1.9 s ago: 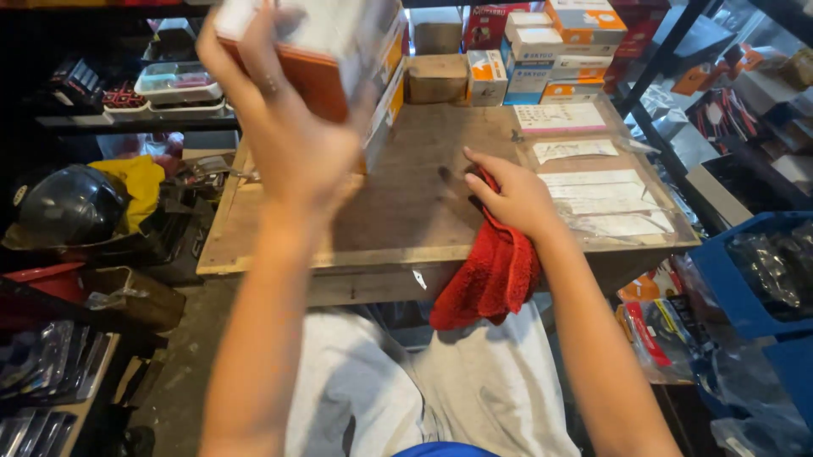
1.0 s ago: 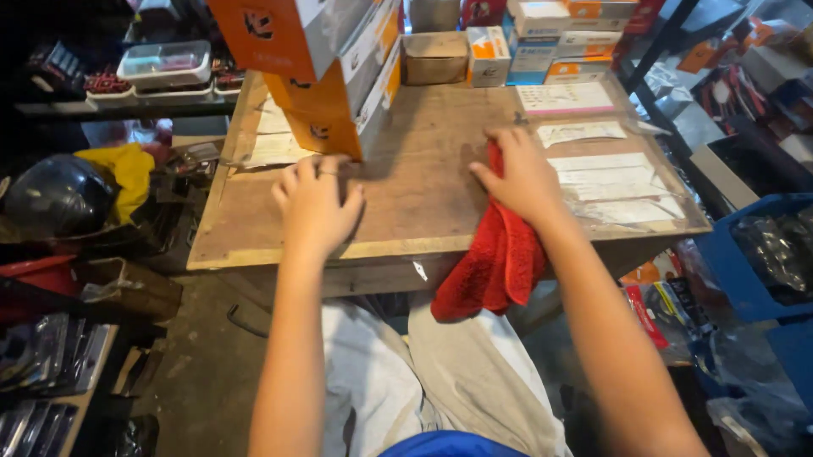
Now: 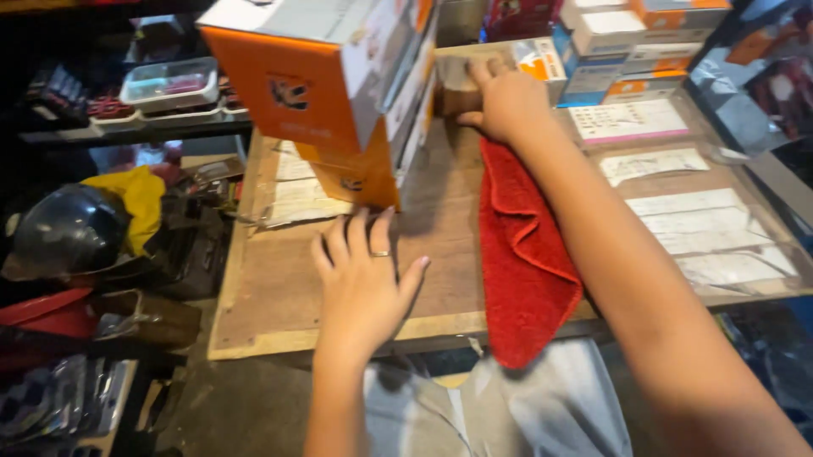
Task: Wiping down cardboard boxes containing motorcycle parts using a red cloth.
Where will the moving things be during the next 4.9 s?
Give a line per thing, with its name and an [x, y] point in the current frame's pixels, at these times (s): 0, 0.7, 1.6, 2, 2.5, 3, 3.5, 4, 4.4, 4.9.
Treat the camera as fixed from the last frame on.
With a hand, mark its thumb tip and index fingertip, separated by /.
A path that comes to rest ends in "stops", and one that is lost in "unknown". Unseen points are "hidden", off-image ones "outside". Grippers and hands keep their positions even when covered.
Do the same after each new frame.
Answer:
red cloth: [521, 254] [554, 328] [596, 346] [587, 351] [581, 347] stops
small brown cardboard box: [467, 79] [502, 216] [545, 241] [541, 248] stops
left hand: [425, 262]/[384, 210] [527, 301]/[482, 195] [520, 268]/[487, 187] [521, 273]/[487, 189] [517, 272]/[482, 191] [509, 268]/[479, 191] [516, 272]/[489, 194] [513, 270]/[483, 191] stops
right hand: [459, 121]/[476, 66] [523, 259]/[546, 180] [581, 269]/[598, 202] [575, 272]/[592, 214] [570, 272]/[586, 215] stops

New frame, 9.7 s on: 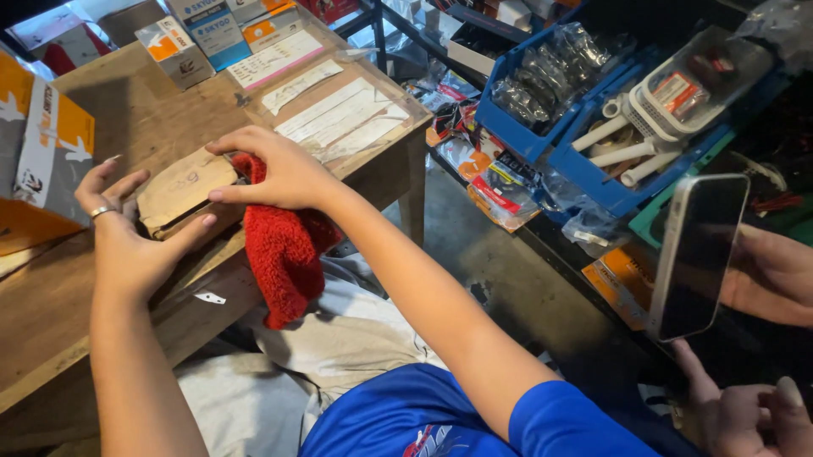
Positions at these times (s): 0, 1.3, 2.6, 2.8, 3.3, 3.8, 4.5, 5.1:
small brown cardboard box: [187, 192] [186, 188] [172, 178] stops
left hand: [211, 221]/[112, 171] [203, 215]/[98, 170] [197, 223]/[78, 170] [203, 223]/[82, 170] [129, 209]/[50, 182] [91, 181]/[60, 168] [109, 181]/[93, 153] [108, 181]/[92, 157]
right hand: [217, 198]/[210, 148] [218, 198]/[211, 140] [217, 197]/[208, 125] [214, 198]/[206, 125] [232, 147]/[217, 139] [220, 162]/[231, 158] [223, 164]/[225, 139] [221, 167]/[224, 141]

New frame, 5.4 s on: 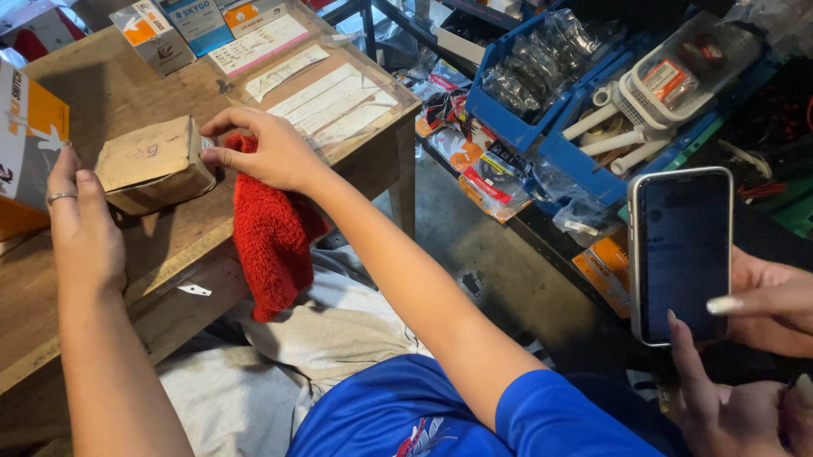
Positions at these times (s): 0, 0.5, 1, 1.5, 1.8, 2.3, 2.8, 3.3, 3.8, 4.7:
red cloth: [274, 237] [273, 217] [270, 231] [269, 240] [233, 235] [271, 259] [245, 248] [258, 232] stops
small brown cardboard box: [155, 165] [157, 162] [161, 195] [176, 177] [147, 183] [148, 174] [147, 183] [161, 167] [168, 169] [163, 162]
left hand: [83, 172]/[68, 148] [158, 185]/[90, 145] [196, 202]/[71, 141] [188, 211]/[124, 159] [191, 201]/[123, 162] [176, 206]/[107, 170] [185, 205]/[119, 165] [190, 204]/[119, 162] stops
right hand: [203, 158]/[206, 131] [212, 111]/[212, 103] [74, 173]/[112, 99] [62, 188]/[90, 111] [71, 143]/[129, 77] [127, 202]/[154, 115] [85, 143]/[137, 90] [168, 97]/[190, 39] [166, 119]/[203, 120] [184, 149]/[195, 126]

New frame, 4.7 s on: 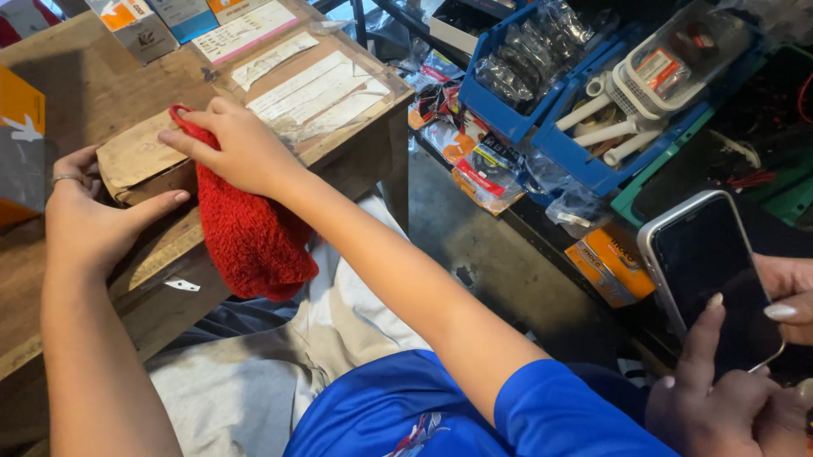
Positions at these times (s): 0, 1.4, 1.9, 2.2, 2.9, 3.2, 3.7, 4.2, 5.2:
red cloth: [250, 232] [242, 213] [240, 232] [248, 240] [244, 222] [250, 184] [235, 232] [230, 241] [251, 209]
small brown cardboard box: [146, 157] [146, 151] [133, 182] [127, 184] [140, 166] [171, 141] [135, 182] [132, 181] [154, 161]
left hand: [180, 198]/[100, 156] [169, 195]/[95, 155] [172, 203]/[95, 164] [166, 203]/[98, 169] [174, 205]/[99, 166] [157, 216]/[136, 172] [174, 207]/[103, 167] [167, 211]/[74, 158] [181, 205]/[72, 142]
right hand: [168, 143]/[179, 119] [197, 93]/[218, 61] [97, 155]/[124, 128] [101, 183]/[78, 169] [89, 103]/[141, 116] [13, 213]/[63, 192] [64, 147]/[141, 128] [61, 162]/[136, 142] [241, 76]/[217, 90]

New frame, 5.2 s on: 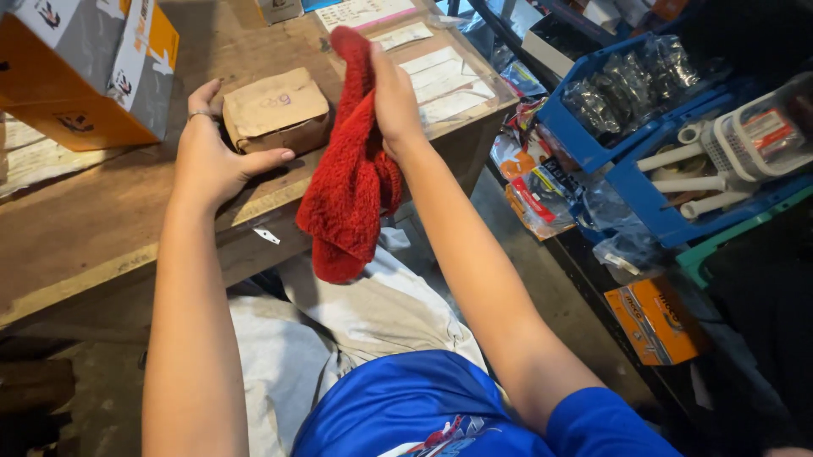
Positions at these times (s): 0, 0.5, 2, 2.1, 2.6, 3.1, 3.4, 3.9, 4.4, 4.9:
red cloth: [347, 178] [350, 175] [357, 171] [357, 171] [357, 197] [355, 185] [356, 175] [362, 176] [360, 165] [358, 165]
left hand: [290, 160]/[212, 82] [294, 167]/[210, 75] [292, 172]/[209, 84] [295, 171]/[207, 81] [297, 175]/[251, 114] [293, 175]/[239, 105] [292, 164]/[182, 67] [297, 168]/[182, 74] stops
right hand: [374, 48]/[345, 58] [391, 42]/[365, 51] [404, 44]/[374, 43] [405, 47]/[377, 42] [323, 86]/[300, 77] [352, 66]/[330, 66] [356, 59]/[336, 59] [371, 65]/[355, 71] [386, 54]/[360, 55] [398, 49]/[369, 43]

